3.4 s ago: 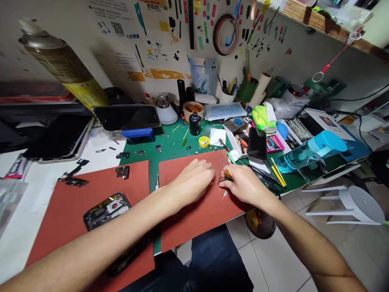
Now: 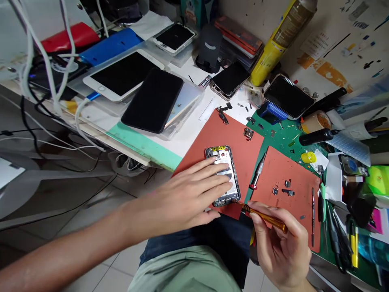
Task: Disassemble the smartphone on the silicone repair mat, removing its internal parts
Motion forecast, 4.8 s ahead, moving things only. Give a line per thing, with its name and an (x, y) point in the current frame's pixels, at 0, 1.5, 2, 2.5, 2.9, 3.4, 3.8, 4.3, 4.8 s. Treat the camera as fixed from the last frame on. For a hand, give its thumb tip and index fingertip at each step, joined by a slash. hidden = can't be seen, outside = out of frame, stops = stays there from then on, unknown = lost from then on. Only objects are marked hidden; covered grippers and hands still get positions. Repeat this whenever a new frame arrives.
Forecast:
gold precision screwdriver: (265, 217) (252, 213) (244, 210) (249, 213) (246, 214) (248, 210) (245, 210) (247, 212) (248, 211)
left hand: (221, 209)/(234, 188) (221, 202)/(232, 187) stops
right hand: (254, 217)/(268, 207) (244, 210)/(243, 210) (244, 213)/(240, 214) (242, 200)/(249, 217) (245, 205)/(246, 209) (245, 208)/(243, 209) (242, 211)/(240, 215) (245, 212)/(239, 214) (244, 210)/(243, 214)

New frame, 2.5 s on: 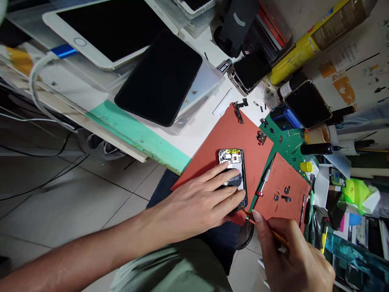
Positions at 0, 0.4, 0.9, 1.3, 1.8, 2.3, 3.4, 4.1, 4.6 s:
gold precision screwdriver: (269, 230) (267, 231) (267, 226) (264, 226) (265, 227) (267, 227) (267, 226) (283, 223) (297, 234)
opened smartphone chassis: (233, 178) (232, 178) (232, 179) (232, 178) (232, 178) (232, 178) (232, 178) (233, 178) (242, 174)
left hand: (231, 208)/(244, 194) (232, 209)/(244, 194) (232, 209)/(243, 194) (230, 207)/(243, 193) (232, 208)/(244, 194) (232, 209)/(244, 194) (229, 209)/(244, 194) (241, 217)/(247, 202) (256, 205)/(259, 214)
right hand: (263, 216)/(267, 232) (266, 222)/(265, 224) (264, 224)/(261, 225) (261, 227)/(257, 230) (262, 227)/(256, 228) (261, 225)/(261, 230) (264, 225)/(263, 228) (277, 221)/(283, 221) (295, 231)/(296, 233)

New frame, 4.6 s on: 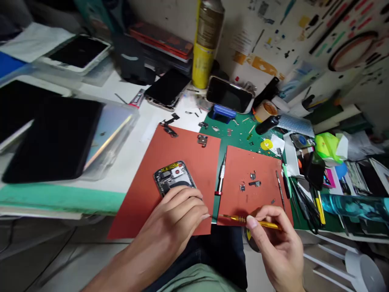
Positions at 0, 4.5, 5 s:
opened smartphone chassis: (178, 188) (205, 194) (193, 197)
left hand: (201, 212)/(208, 219) (258, 208)/(269, 202) (176, 217)/(199, 204)

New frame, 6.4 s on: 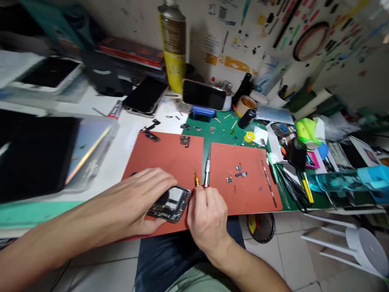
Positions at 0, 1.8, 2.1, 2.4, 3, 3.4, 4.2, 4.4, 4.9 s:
gold precision screwdriver: (197, 182) (262, 166) stops
metal tweezers: hidden hidden hidden hidden (217, 220) (213, 212) (212, 220) (212, 220) (210, 224)
right hand: (200, 196)/(195, 192) (325, 192)/(333, 191) (314, 186)/(320, 183) unknown

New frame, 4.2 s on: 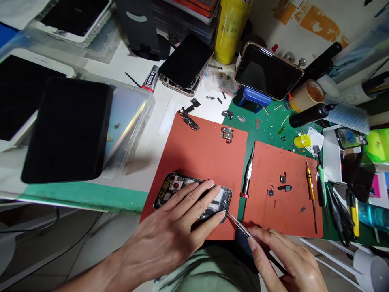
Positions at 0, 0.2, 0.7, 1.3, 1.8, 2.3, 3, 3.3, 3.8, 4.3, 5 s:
metal tweezers: (255, 243) (257, 245) (255, 250) (255, 246) (254, 248) (251, 250) (246, 253) (237, 253) (240, 254) stops
right hand: (254, 245)/(245, 234) (254, 248)/(247, 236) (253, 253)/(244, 240) (258, 246)/(249, 253) (255, 249)/(246, 239) (252, 255)/(244, 244) (249, 257)/(243, 246) (239, 257)/(237, 248) unknown

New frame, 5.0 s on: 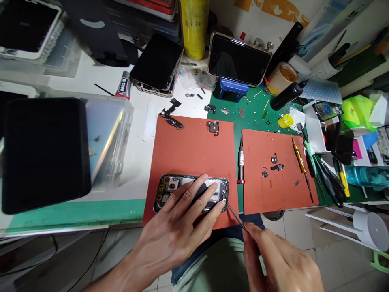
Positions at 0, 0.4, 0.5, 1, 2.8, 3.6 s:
right hand: (251, 233)/(246, 228) (246, 233)/(245, 231) (245, 234)/(243, 231) (242, 233)/(240, 231) unknown

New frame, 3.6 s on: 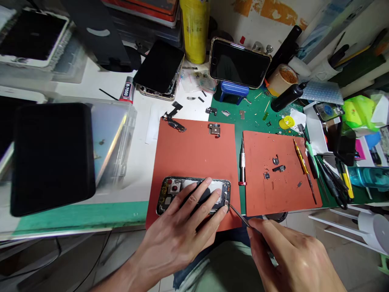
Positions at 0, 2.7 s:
metal tweezers: (252, 228) (283, 205)
right hand: (258, 233)/(252, 238) (275, 200)/(269, 217)

